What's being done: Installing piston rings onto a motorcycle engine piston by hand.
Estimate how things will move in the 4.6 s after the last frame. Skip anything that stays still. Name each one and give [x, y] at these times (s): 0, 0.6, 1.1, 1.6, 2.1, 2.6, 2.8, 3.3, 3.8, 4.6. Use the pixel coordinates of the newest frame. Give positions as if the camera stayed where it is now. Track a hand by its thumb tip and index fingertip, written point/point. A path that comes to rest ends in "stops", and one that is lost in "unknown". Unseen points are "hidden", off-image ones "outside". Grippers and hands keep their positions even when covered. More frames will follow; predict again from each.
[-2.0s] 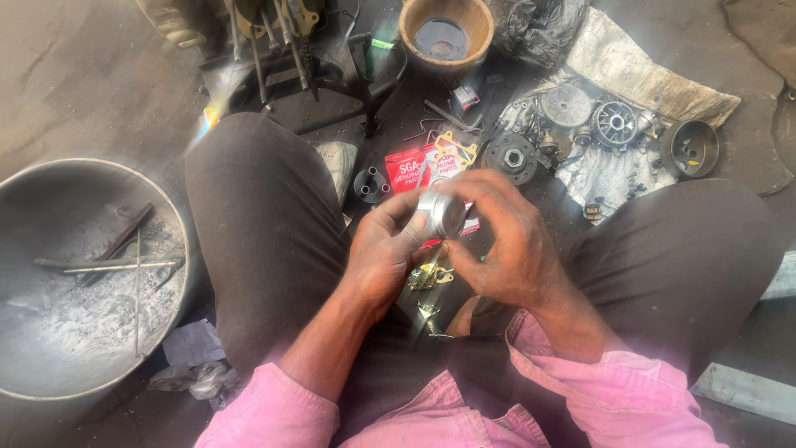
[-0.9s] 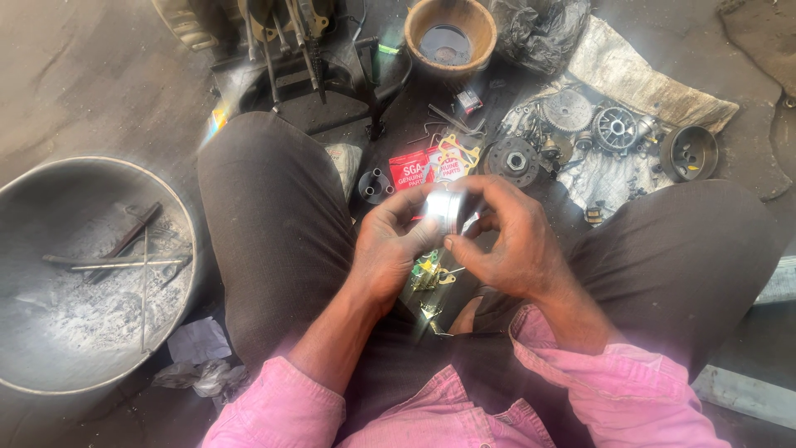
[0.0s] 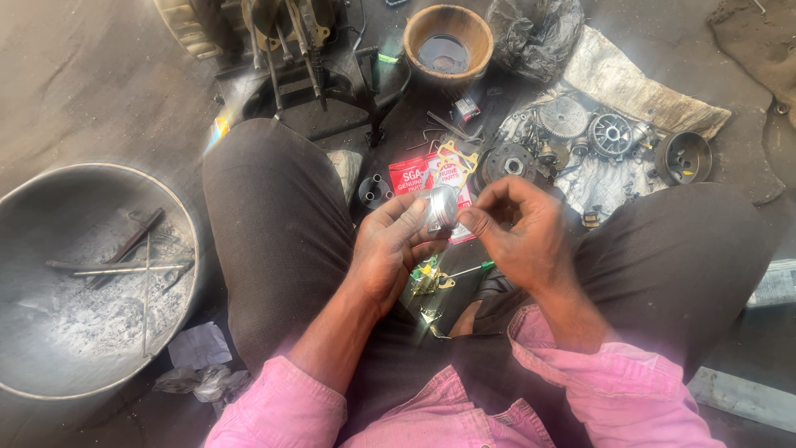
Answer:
silver engine piston: [440, 209] [440, 214] [443, 216] [442, 217] [410, 205] [400, 203] [400, 199] [391, 208] [400, 220] [400, 220]
left hand: [420, 199]/[438, 197] [427, 205]/[438, 201] [432, 210]/[439, 205] [425, 207]/[441, 206] [383, 191]/[414, 182] [370, 185]/[405, 182] [370, 179]/[405, 180] [363, 185]/[401, 186] [372, 197]/[408, 192] [373, 190]/[408, 191]
right hand: [465, 210]/[477, 205] [442, 241]/[445, 189] [447, 246]/[448, 193] [448, 245]/[449, 190] [454, 173]/[460, 174] [443, 207]/[451, 205] [444, 203]/[451, 206] [438, 203]/[437, 202] [444, 164]/[441, 155] [453, 214]/[455, 210]

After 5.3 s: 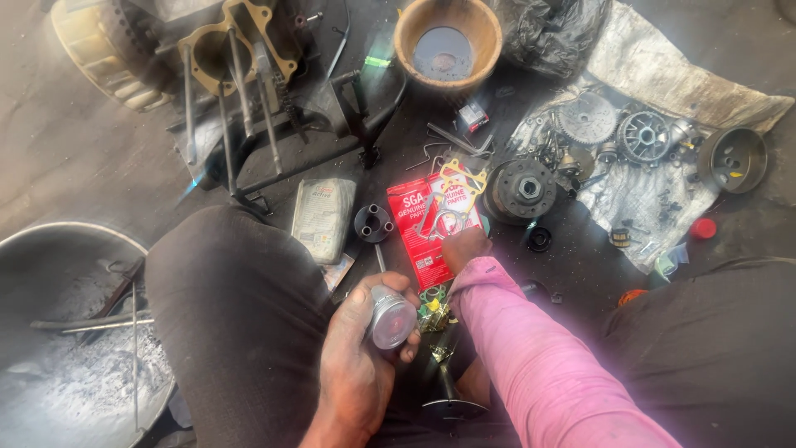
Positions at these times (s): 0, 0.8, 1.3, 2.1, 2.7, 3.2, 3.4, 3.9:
silver engine piston: [391, 319] [392, 343] [398, 334] [384, 360] [392, 345] [394, 328] [394, 325] [388, 329]
left hand: [358, 289]/[401, 284] [354, 313]/[398, 305] [365, 302]/[405, 294] [348, 329]/[390, 320] [358, 312]/[397, 305] [362, 295]/[402, 289] [363, 293]/[402, 288] [357, 299]/[396, 292]
right hand: [455, 237]/[461, 241] [455, 244]/[453, 240] [450, 242]/[449, 237] [461, 249]/[458, 239] [453, 250]/[453, 242] [432, 247]/[429, 243] stops

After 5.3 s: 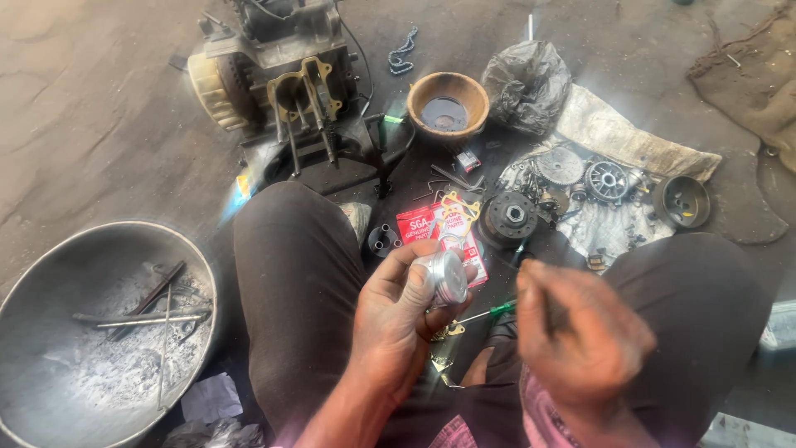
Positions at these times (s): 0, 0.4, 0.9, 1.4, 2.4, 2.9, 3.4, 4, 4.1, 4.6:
silver engine piston: [444, 277] [446, 282] [447, 288] [448, 321] [421, 316] [394, 305] [394, 304] [409, 312] [416, 319] [456, 347]
thin metal piston ring: [519, 259] [475, 294] [458, 309] [496, 279] [479, 279] [655, 328] [664, 335] [678, 346] [650, 336] [506, 284]
left hand: [419, 263]/[439, 249] [437, 280]/[443, 250] [419, 276]/[439, 256] [418, 292]/[452, 277] [391, 286]/[424, 275] [363, 281]/[395, 266] [361, 279]/[394, 260] [376, 280]/[408, 267] [384, 286]/[419, 270] [424, 312]/[478, 295]
right hand: [530, 268]/[539, 262] [481, 307]/[485, 301] [463, 328]/[456, 314] [525, 264]/[524, 247] [492, 291]/[489, 278] [665, 341]/[650, 305] [769, 339]/outside [728, 379]/[716, 307] [764, 425]/[710, 335] [529, 313]/[521, 262]

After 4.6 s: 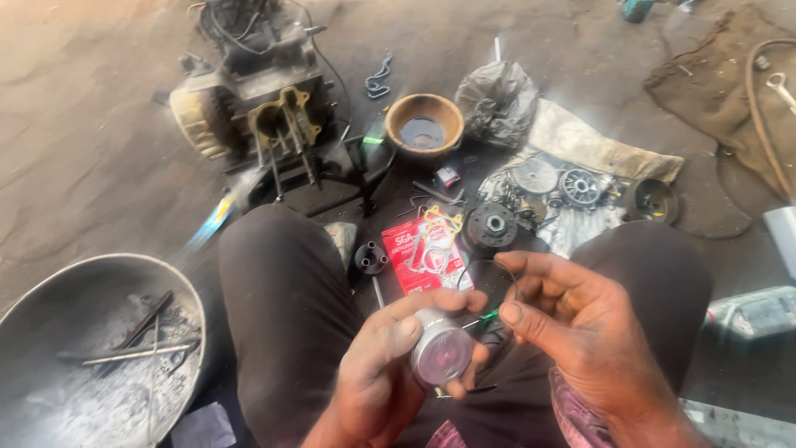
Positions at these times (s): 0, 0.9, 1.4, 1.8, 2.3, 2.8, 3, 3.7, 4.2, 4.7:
silver engine piston: [440, 350] [436, 302] [440, 304] [437, 309] [441, 307] [438, 300] [437, 300] [440, 308] stops
thin metal piston ring: [486, 287] [494, 269] [469, 310] [471, 316] [482, 314] [475, 311] [472, 309] [461, 305] stops
left hand: [408, 318]/[459, 300] [409, 281]/[436, 273] [426, 294]/[439, 271] [441, 314]/[446, 270] [456, 325]/[451, 273] [450, 317]/[441, 267] [449, 319]/[441, 267] [439, 309]/[443, 275] [429, 305]/[450, 276] [441, 306]/[451, 270]
right hand: [509, 313]/[499, 266] [498, 283]/[501, 260] [473, 326]/[476, 312] [482, 330]/[475, 319] [498, 313]/[509, 307] [476, 332]/[479, 324] [478, 330]/[476, 321] [464, 329]/[468, 324] [463, 342]/[465, 337] [469, 331]/[478, 327]

